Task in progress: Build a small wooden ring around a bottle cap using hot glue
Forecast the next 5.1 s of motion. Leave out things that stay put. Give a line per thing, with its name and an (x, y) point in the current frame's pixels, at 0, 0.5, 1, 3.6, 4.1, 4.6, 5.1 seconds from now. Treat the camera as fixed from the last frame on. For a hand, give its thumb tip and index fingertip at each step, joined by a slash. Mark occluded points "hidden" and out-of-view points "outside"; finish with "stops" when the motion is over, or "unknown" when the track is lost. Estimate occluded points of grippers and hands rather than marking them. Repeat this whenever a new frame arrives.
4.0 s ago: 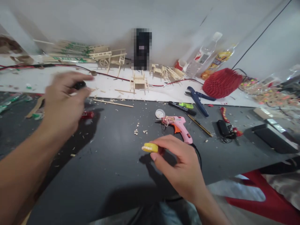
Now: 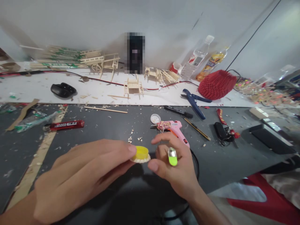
yellow bottle cap with wooden rim pieces: hidden (151, 153) (159, 148) hidden (131, 121) (140, 158) (143, 211)
neon green lighter: (172, 156) (181, 163) (187, 153) (146, 159) (181, 108) (176, 116) (176, 116)
right hand: (141, 170)/(152, 150) (145, 163)/(147, 154) (156, 151)/(155, 149) (130, 164)/(150, 173) (177, 112)/(183, 117) (144, 139)/(147, 142) (145, 135)/(146, 142)

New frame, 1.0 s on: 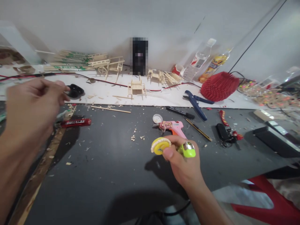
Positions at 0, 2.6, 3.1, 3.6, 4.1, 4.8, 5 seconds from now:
yellow bottle cap with wooden rim pieces: (161, 146) hidden (135, 119) (143, 152) (145, 199) (147, 210) (145, 181)
neon green lighter: (187, 150) (148, 155) (182, 109) (178, 116) stops
right hand: (157, 147)/(157, 146) (134, 159)/(151, 168) (179, 112)/(185, 117) (146, 137)/(149, 140) (148, 134)/(148, 140) (149, 134)/(146, 143) (143, 137)/(140, 146)

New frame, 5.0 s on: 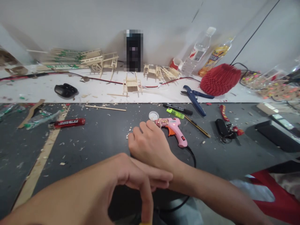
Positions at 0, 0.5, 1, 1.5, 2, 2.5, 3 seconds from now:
yellow bottle cap with wooden rim pieces: (135, 182) (133, 135) (141, 143) (135, 158) (133, 158) (125, 154) (125, 154)
pink hot glue gun: (172, 126) (172, 126) (172, 126) (177, 129) (180, 135) (181, 143) (188, 153)
white bottle cap: (153, 116) (153, 116) (153, 116) (153, 116) (153, 116) (153, 116) (162, 128)
left hand: outside (129, 135)/(127, 133) (138, 145)/(139, 141) (134, 155)/(136, 156) (135, 153)/(135, 158) (138, 132)/(146, 133) (158, 136)/(164, 134)
right hand: (137, 136)/(135, 145) (135, 141)/(136, 136) (156, 140)/(158, 138) (176, 139)/(182, 136) (179, 145)/(183, 141) (184, 150)/(185, 143) (192, 163)/(186, 150)

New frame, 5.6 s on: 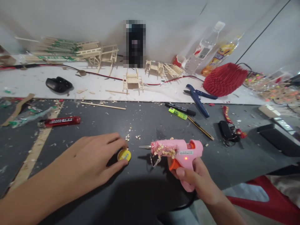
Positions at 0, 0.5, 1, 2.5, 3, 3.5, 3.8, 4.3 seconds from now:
yellow bottle cap with wooden rim pieces: (124, 156) (133, 161) hidden (136, 168) (127, 168) (122, 174) (118, 178) (120, 177)
pink hot glue gun: (179, 153) (182, 168) (183, 175) (186, 175) (190, 153) (175, 138) stops
left hand: (125, 156)/(122, 158) (135, 161)/(134, 163) unknown
right hand: (172, 168)/(173, 168) (166, 178)/(164, 182) (161, 182)/(163, 186) (162, 175)/(167, 192) (174, 160)/(177, 168) (177, 131)/(180, 134) (134, 130)/(130, 134) (125, 127)/(126, 129)

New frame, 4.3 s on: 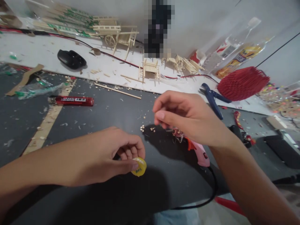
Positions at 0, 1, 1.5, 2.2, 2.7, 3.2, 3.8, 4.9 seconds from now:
yellow bottle cap with wooden rim pieces: (138, 167) (143, 164) (147, 154) (149, 149) (148, 147) (148, 147) (150, 144) (150, 147)
small wooden piece: hidden (174, 139) (168, 145) (155, 152) (153, 150) (152, 150) (154, 147) (155, 148)
left hand: (145, 168)/(138, 171) (150, 164)/(146, 167) (150, 151)/(149, 154) (148, 152)/(148, 149) (149, 149)/(148, 147) (147, 149)/(149, 149) (148, 146)/(148, 146) (151, 147)/(148, 146)
right hand: (152, 114)/(154, 117) (168, 142)/(178, 131) (159, 152)/(170, 146) (147, 161)/(159, 155) (146, 156)/(154, 152) (146, 155)/(151, 152) (149, 154)/(158, 144) (165, 155)/(171, 154)

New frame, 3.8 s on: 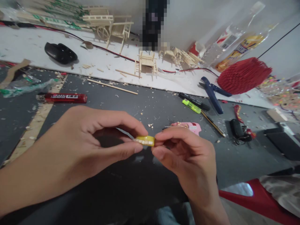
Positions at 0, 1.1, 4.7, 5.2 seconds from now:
yellow bottle cap with wooden rim pieces: (145, 141) (146, 144) (146, 144) (136, 161)
pink hot glue gun: (189, 128) (189, 128) (205, 141) (194, 126)
left hand: (143, 143)/(144, 143) (147, 143)/(144, 143) (154, 134)/(150, 137) (134, 164)/(137, 157)
right hand: (145, 151)/(154, 140) (162, 151)/(167, 150) (193, 145)/(186, 156) (173, 136)/(167, 137)

